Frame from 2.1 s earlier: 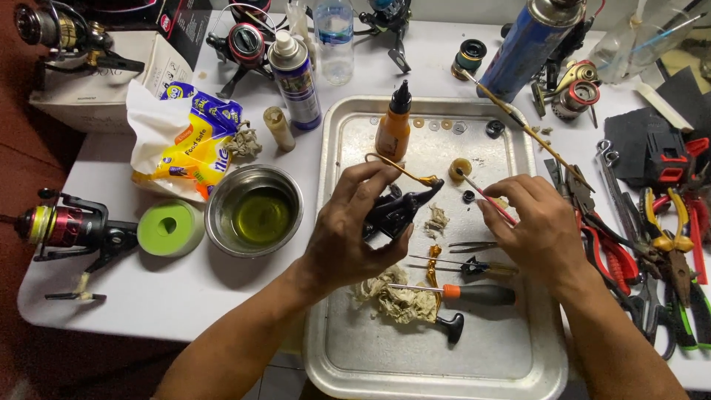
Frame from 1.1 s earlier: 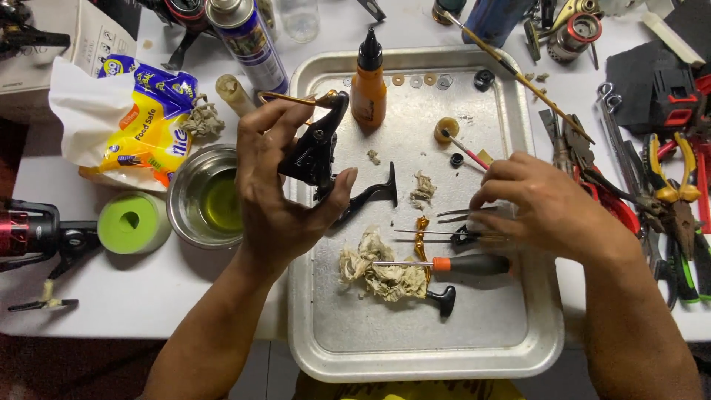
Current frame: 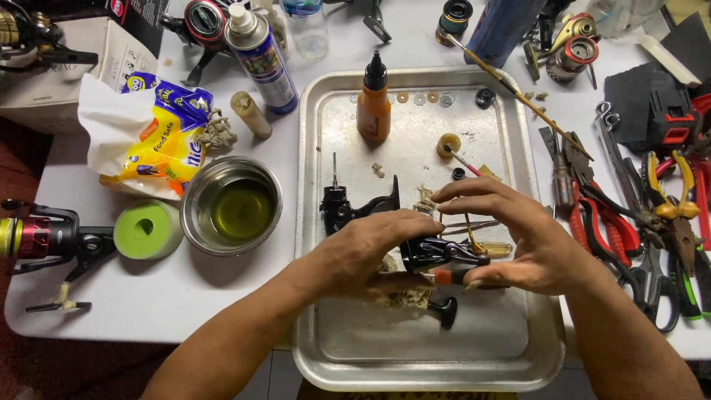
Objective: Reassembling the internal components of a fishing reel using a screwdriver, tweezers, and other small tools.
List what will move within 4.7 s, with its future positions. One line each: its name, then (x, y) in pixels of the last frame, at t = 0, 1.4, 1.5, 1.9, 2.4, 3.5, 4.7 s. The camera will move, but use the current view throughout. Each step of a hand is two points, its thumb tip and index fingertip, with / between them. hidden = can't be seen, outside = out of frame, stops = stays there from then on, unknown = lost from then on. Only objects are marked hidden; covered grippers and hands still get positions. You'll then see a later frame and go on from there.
black reel rotor with gold bail: (431, 253) (383, 212) (384, 216) (390, 225) (396, 230) (391, 223) (406, 236)
left hand: (423, 288)/(438, 227) (373, 193)/(385, 191) (375, 197)/(387, 197) (379, 203)/(394, 201) (382, 212)/(401, 211) (382, 202)/(394, 201) (393, 215)/(408, 215)
right hand: (468, 285)/(443, 211) (437, 253)/(433, 229) (428, 278)/(435, 242) (454, 247)/(477, 193) (455, 244)/(463, 180) (440, 265)/(454, 204) (456, 249)/(469, 173)

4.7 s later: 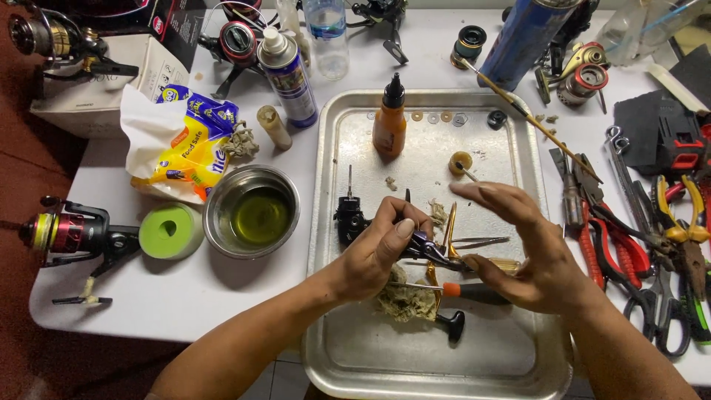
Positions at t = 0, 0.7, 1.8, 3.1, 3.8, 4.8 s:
black reel rotor with gold bail: (420, 246) (420, 245) (404, 230) (408, 232) (411, 232) (402, 225)
left hand: (408, 225)/(421, 226) (408, 226)/(421, 226) (397, 208)/(407, 210) (398, 209)/(408, 212) (399, 210)/(408, 213) (395, 199)/(403, 205)
right hand: (467, 261)/(482, 188) (464, 256)/(482, 193) (458, 291)/(461, 242) (473, 255)/(482, 188) (474, 246)/(477, 177) (476, 293)/(454, 223)

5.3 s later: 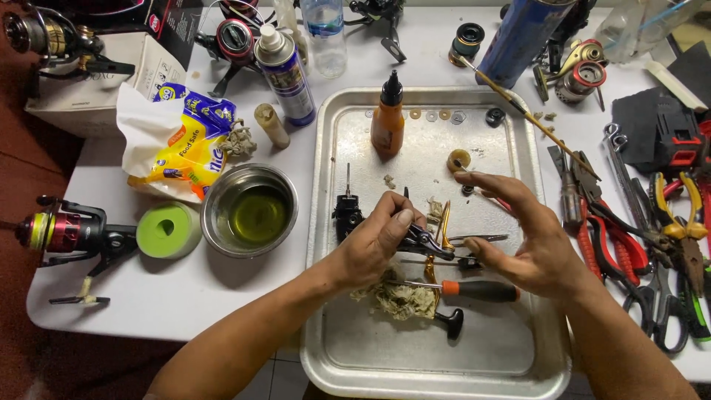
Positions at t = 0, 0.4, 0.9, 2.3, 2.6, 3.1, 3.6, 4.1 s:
black reel rotor with gold bail: (416, 239) (401, 224) (413, 235) (411, 232) (399, 225) (406, 227) (390, 205) (379, 188)
crumpled dirty tissue: (400, 297) (400, 297) (400, 297) (400, 297) (400, 297) (400, 297) (400, 297) (380, 288)
left hand: (405, 216)/(418, 222) (392, 198)/(399, 206) (401, 209)/(415, 217) (399, 204)/(411, 213) (392, 197)/(397, 205) (392, 197)/(407, 200) (408, 228)/(411, 181) (398, 203)/(399, 179)
right hand: (469, 246)/(473, 175) (448, 289)/(438, 225) (457, 253)/(458, 183) (462, 244)/(475, 192) (465, 251)/(470, 195) (488, 214)/(510, 164) (487, 217)/(486, 185) (393, 328)/(388, 273)

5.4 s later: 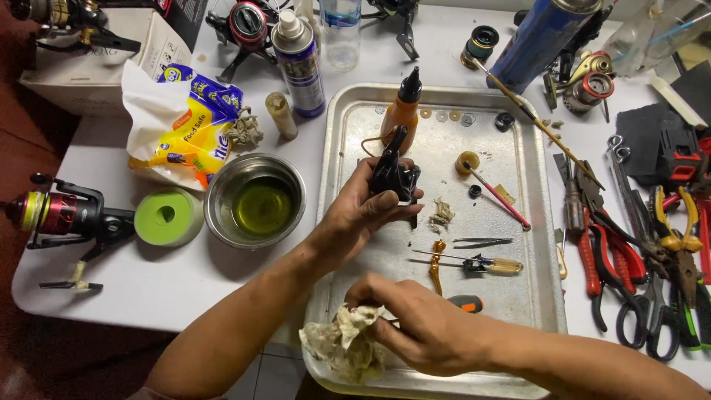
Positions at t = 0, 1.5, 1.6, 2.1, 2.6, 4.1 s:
black reel rotor with gold bail: (392, 176) (399, 179) (403, 180) (400, 183) (414, 211) (408, 196)
crumpled dirty tissue: (344, 339) (404, 209) (409, 211) (444, 261) (500, 238) (386, 288)
left hand: (389, 199)/(401, 163) (429, 243)/(402, 177) (431, 241)/(406, 179) (420, 223)/(402, 170) (412, 233)/(437, 173) (425, 225)/(432, 181)
right hand: (378, 321)/(355, 308) (405, 260)/(406, 256) (409, 256)/(410, 252) (463, 271)/(447, 253) (521, 235)/(523, 213) (469, 202)/(469, 187)

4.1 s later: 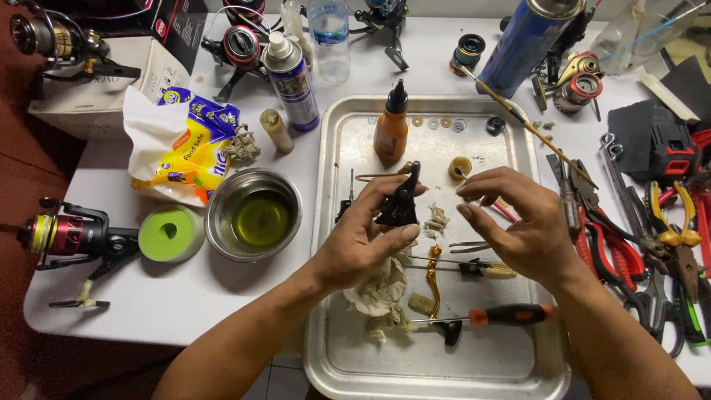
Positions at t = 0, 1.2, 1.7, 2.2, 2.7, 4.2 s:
black reel rotor with gold bail: (398, 204) (353, 169) (356, 170) (399, 199) (419, 216) (378, 173)
crumpled dirty tissue: (380, 296) (328, 306) (344, 343) stops
small black rotor side cover: (471, 268) (471, 268) (471, 268) (472, 268) (454, 253) hidden
left hand: (415, 232)/(420, 189) (371, 187)/(365, 155) (374, 192)/(367, 157) (406, 225)/(414, 182) (421, 251)/(432, 201) (377, 189)/(391, 159)
right hand: (458, 207)/(457, 193) (333, 337)/(335, 326) (396, 313)/(393, 299) (495, 285)/(485, 273) (470, 272)/(463, 265) (491, 191)/(494, 188)

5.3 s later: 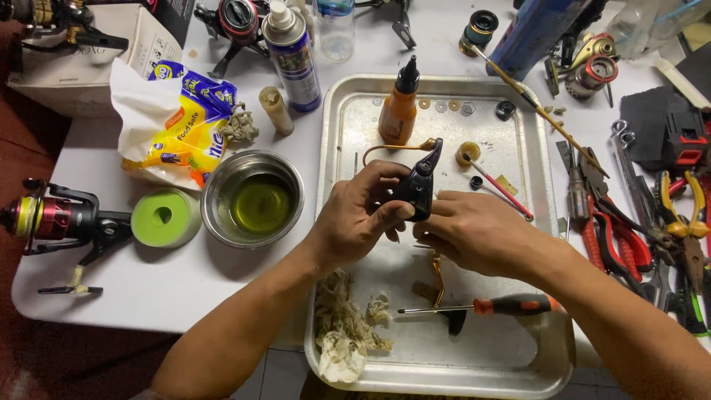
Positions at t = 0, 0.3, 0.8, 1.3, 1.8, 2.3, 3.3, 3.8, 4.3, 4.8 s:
black reel rotor with gold bail: (414, 189) (425, 210) (427, 217) (433, 221) (431, 208) (413, 188) (404, 184) (403, 184) (401, 189) (400, 192)
small screwdriver with clear yellow handle: (496, 258) (496, 258) (496, 258) (496, 258) (496, 258) (495, 256) (527, 218) (525, 224) (510, 234) (501, 233)
small black rotor side cover: hidden hidden (443, 220) (447, 221) (444, 208) (419, 194) hidden hidden hidden hidden
left hand: (412, 204)/(413, 177) (431, 244)/(427, 198) (440, 251)/(433, 201) (447, 255)/(435, 203) (434, 230)/(433, 202) (409, 200)/(422, 181) (415, 201)/(411, 167) (412, 202)/(409, 165) (412, 202)/(405, 168) (411, 208)/(402, 172)
right hand: (427, 238)/(423, 233) (483, 230)/(480, 220) (461, 233)/(456, 222) (462, 231)/(476, 205) (489, 215)/(482, 208) (494, 264)/(498, 248) (517, 227)/(520, 210) (513, 236)/(518, 218) (506, 240)/(497, 222) (482, 237)/(494, 226)

